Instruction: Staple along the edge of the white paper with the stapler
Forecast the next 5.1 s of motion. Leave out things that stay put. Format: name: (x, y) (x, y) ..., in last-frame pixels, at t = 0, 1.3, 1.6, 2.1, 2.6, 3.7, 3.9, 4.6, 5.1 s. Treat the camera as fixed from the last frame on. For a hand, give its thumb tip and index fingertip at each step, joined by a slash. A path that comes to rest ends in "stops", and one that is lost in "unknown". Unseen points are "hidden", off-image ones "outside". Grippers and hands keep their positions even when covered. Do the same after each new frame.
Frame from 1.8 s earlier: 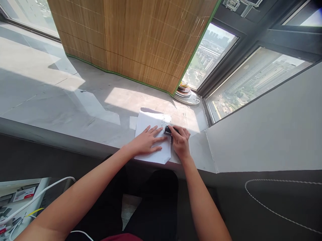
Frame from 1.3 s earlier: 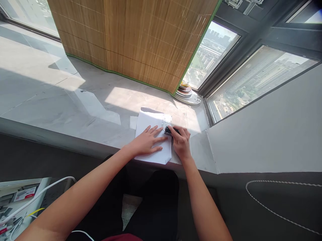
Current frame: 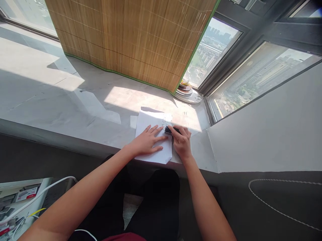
black stapler with orange end: (171, 131) (179, 127) (150, 121) (172, 127) (176, 133) (176, 133) (176, 133) (176, 133) (155, 125)
left hand: (163, 148)/(168, 138) (140, 118)/(144, 113) (115, 116)/(116, 109) (115, 116)/(116, 109) (115, 117)/(116, 110) (83, 110)/(83, 104) (83, 110)/(84, 105) (142, 133)/(146, 125) (141, 132)/(145, 124)
right hand: (175, 133)/(167, 127) (183, 132)/(184, 125) (154, 128)/(156, 121) (175, 132)/(176, 127) (178, 117)/(179, 111) (127, 104)/(133, 96) (144, 109)/(149, 101) (161, 112)/(163, 106) (155, 130)/(158, 128)

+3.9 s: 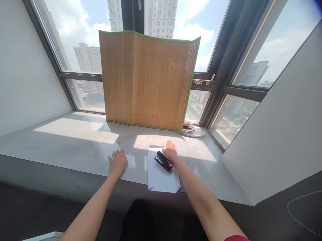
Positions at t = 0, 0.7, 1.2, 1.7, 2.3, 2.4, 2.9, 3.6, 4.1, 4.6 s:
black stapler with orange end: (164, 161) (164, 161) (176, 161) (178, 166) (178, 167) (178, 167) (178, 167) (178, 168) (166, 170) (170, 166)
left hand: (123, 156)/(123, 152) (167, 170)/(168, 161) (166, 168)/(167, 161) (170, 173)/(167, 160) (172, 175)/(168, 162) (172, 175)/(168, 162) (169, 173)/(166, 159) (168, 167)/(165, 160) (142, 159)/(152, 154) (140, 160)/(151, 154)
right hand: (164, 149)/(166, 142) (177, 149)/(178, 144) (177, 165)/(179, 163) (183, 169)/(183, 161) (188, 171)/(188, 170) (188, 171)/(187, 170) (188, 171)/(188, 171) (183, 168)/(184, 162) (172, 175)/(165, 171) (173, 170)/(172, 166)

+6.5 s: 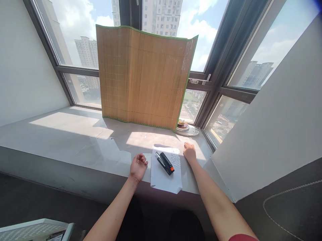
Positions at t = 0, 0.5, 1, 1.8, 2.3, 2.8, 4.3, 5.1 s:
left hand: (139, 155)/(141, 156) (144, 149)/(144, 151) (147, 143)/(148, 143) (150, 152)/(149, 150) (147, 151)/(149, 149) (146, 153)/(147, 153) (156, 164)/(155, 165) (155, 166)/(156, 166)
right hand: (186, 148)/(183, 146) (182, 159)/(182, 154) (182, 159)/(182, 155) (182, 159)/(182, 156) (183, 159)/(182, 158) (183, 160)/(182, 158) (168, 169)/(165, 163) (169, 168)/(166, 162)

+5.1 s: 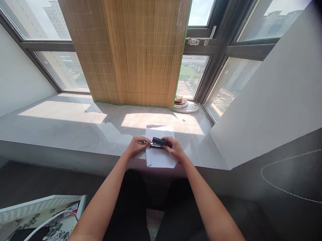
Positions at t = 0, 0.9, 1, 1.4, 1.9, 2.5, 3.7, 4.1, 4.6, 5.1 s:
black stapler with orange end: (160, 143) (180, 140) (189, 141) (180, 141) (169, 136) (164, 135) (180, 133) (160, 142) (170, 137) (170, 137)
left hand: (150, 144)/(151, 144) (151, 143)/(152, 141) (152, 144)/(154, 140) (154, 148)/(156, 142) (170, 155)/(173, 147) (171, 154)/(172, 145) (150, 136)/(153, 131) (135, 138)/(134, 133) stops
right hand: (164, 146)/(161, 140) (184, 141)/(182, 136) (192, 142)/(190, 137) (184, 143)/(181, 138) (180, 141)/(173, 134) (179, 141)/(171, 135) (185, 136)/(186, 131) (165, 142)/(165, 140) (188, 127)/(188, 126) (168, 126)/(171, 120)

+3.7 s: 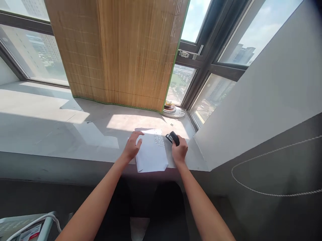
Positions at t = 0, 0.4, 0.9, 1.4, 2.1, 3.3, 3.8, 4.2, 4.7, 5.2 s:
black stapler with orange end: (173, 139) (157, 149) (167, 143) (167, 143) (167, 143) (151, 145) (139, 144) (133, 151) (134, 150) (136, 146)
left hand: (140, 140)/(143, 135) (122, 141)/(121, 136) (122, 141)/(121, 136) (122, 141)/(121, 137) (115, 141)/(118, 138) (133, 149)/(138, 147) (123, 145)/(128, 145) (124, 143)/(128, 141) (108, 134)/(119, 135) (104, 136)/(117, 133)
right hand: (174, 141)/(175, 136) (154, 146)/(154, 144) (177, 132)/(177, 131) (158, 130)/(160, 124) (142, 130)/(148, 124) (151, 147)/(151, 145) (142, 144)/(141, 139) (144, 146)/(143, 144) (148, 149)/(154, 158) (138, 146)/(141, 144)

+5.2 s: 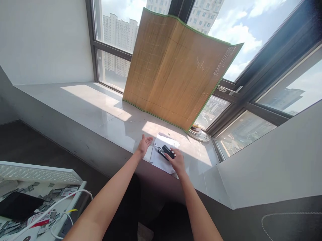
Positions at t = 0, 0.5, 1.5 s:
black stapler with orange end: (167, 152) (152, 147) (166, 158)
left hand: (142, 135)/(151, 136) (135, 136)/(147, 134) (136, 136)/(147, 134)
right hand: (168, 153)/(169, 152) (154, 151)/(148, 147) (169, 135)/(168, 134)

